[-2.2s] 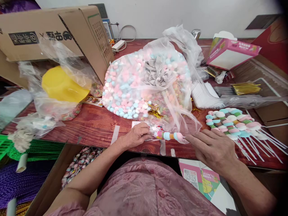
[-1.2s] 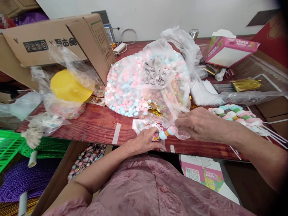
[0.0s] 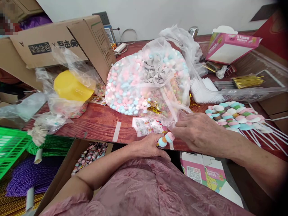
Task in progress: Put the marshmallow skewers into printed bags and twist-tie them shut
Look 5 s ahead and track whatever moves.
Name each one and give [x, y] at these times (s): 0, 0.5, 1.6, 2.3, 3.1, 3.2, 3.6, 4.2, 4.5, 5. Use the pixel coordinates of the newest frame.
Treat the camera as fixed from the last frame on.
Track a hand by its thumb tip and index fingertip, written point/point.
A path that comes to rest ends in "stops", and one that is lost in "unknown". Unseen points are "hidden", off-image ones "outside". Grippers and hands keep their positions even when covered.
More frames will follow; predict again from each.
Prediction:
pastel marshmallow skewer: [162, 142] [161, 140] [153, 138] [154, 144] [152, 138] [152, 138] [149, 126] [147, 129] [143, 135] [137, 139]
clear printed candy bag: [158, 143] [157, 140] [152, 138] [154, 144] [152, 138] [152, 138] [149, 126] [147, 130] [142, 136] [136, 140]
left hand: [171, 161]/[169, 150] [169, 158]/[173, 130] [153, 144]/[153, 137] [156, 153]/[158, 142] [164, 137]/[163, 138] [162, 135]/[161, 136] [154, 118]/[151, 122] [150, 118]/[151, 126] [149, 122]/[151, 129] [149, 130]/[145, 138]

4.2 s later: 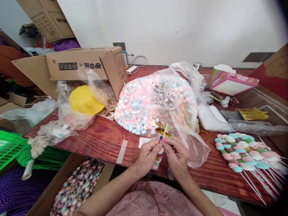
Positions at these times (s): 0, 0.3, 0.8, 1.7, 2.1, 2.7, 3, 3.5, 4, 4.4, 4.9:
pastel marshmallow skewer: [159, 156] [155, 164] [148, 167] [145, 173] [143, 166] [140, 154] [139, 150] [154, 144] [153, 152] [149, 153] [163, 156]
clear printed candy bag: [158, 157] [154, 165] [147, 168] [145, 174] [143, 167] [140, 155] [139, 152] [154, 145] [152, 154] [149, 154] [163, 158]
left hand: [163, 144]/[162, 152] [163, 149]/[163, 156] [163, 159]/[156, 167] [164, 169]/[156, 174] [156, 160]/[156, 164] [147, 143]/[147, 147] [144, 139]/[143, 142] [161, 134]/[159, 134] [159, 141]/[156, 142] [155, 142]/[153, 142] [169, 143]/[169, 141]
right hand: [165, 143]/[163, 142] [163, 143]/[161, 146] [166, 160]/[157, 156] [170, 168]/[163, 167] [160, 157]/[163, 165] [161, 124]/[161, 126] [168, 120]/[166, 122] [173, 129]/[170, 130] [165, 127]/[163, 128] [167, 124]/[165, 125] [172, 134]/[173, 135]

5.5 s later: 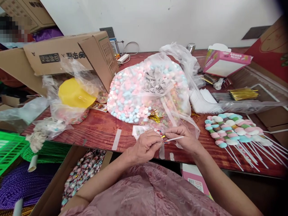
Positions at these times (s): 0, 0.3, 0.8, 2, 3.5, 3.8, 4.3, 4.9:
pastel marshmallow skewer: [151, 144] [151, 147] [151, 152] hidden [141, 173] [143, 164] [146, 127] [132, 154]
clear printed candy bag: [151, 146] [151, 149] [150, 153] hidden [139, 172] [141, 163] [145, 125] [131, 155]
gold twist tie: [163, 137] [164, 142] [158, 138] [161, 141] hidden [157, 172] [152, 147] hidden
left hand: [163, 144]/[166, 148] [162, 142]/[164, 144] [160, 141]/[157, 146] [160, 141]/[157, 149] [153, 191]/[155, 183] [148, 169]/[143, 166] [157, 135]/[162, 128] [131, 130]/[143, 143]
right hand: [167, 135]/[165, 138] [168, 140]/[167, 142] [160, 140]/[155, 138] [160, 143]/[160, 145] [162, 182]/[154, 182] [161, 170]/[157, 172] [156, 140]/[159, 147] [150, 140]/[146, 142]

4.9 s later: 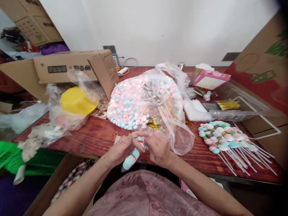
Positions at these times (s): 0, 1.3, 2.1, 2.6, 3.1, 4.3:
left hand: [133, 134]/[143, 147] [148, 145]/[153, 143] [149, 145]/[151, 145] [153, 145]/[154, 146] [150, 141]/[150, 145] [149, 141]/[149, 144]
right hand: [149, 145]/[145, 148] [233, 154]/[232, 151] unknown

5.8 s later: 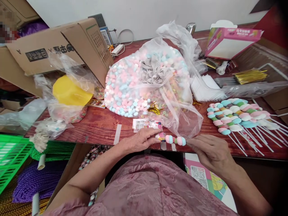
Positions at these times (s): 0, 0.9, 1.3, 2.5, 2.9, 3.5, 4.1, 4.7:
pastel marshmallow skewer with white tip: [171, 139] [163, 142] [158, 143] [146, 132] [150, 136] [149, 130] [151, 138] [151, 129]
clear printed candy bag: [158, 137] [155, 142] [157, 144] [146, 132] [147, 131] [149, 128] [151, 138] [151, 129]
left hand: [159, 140]/[163, 137] [163, 157]/[167, 128] [164, 157]/[169, 124] [155, 142]/[157, 133] unknown
right hand: [194, 144]/[186, 143] [187, 142]/[180, 146] [175, 139]/[172, 144] [169, 128]/[163, 129] [161, 133]/[164, 138] [168, 136]/[173, 144] [156, 136]/[159, 141] [157, 125]/[156, 127]

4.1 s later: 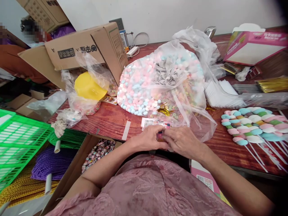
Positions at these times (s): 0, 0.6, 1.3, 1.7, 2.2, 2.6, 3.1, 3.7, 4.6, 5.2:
pastel marshmallow skewer with white tip: [160, 137] [161, 128] [160, 125] [164, 127] [157, 134] [155, 142] [157, 140] [158, 139] [158, 137] [155, 140]
clear printed candy bag: [160, 137] [161, 128] [160, 126] [164, 129] [156, 136] [153, 143] [155, 141] [156, 140] [157, 138] [155, 141]
left hand: [166, 144]/[166, 137] [167, 123]/[162, 128] [161, 120]/[167, 119] [166, 122]/[172, 123] [167, 121]/[165, 128] [172, 138]/[165, 144] [171, 136]/[164, 141] [168, 137]/[166, 143] [166, 133]/[163, 134] [164, 134]/[161, 137]
right hand: [166, 136]/[167, 141] [168, 124]/[166, 126] [166, 120]/[164, 119] [166, 120]/[165, 117] [172, 123]/[165, 118] [174, 134]/[168, 134] [173, 138]/[166, 134] [181, 133]/[179, 138] [226, 120]/[220, 123] [210, 110]/[208, 112]

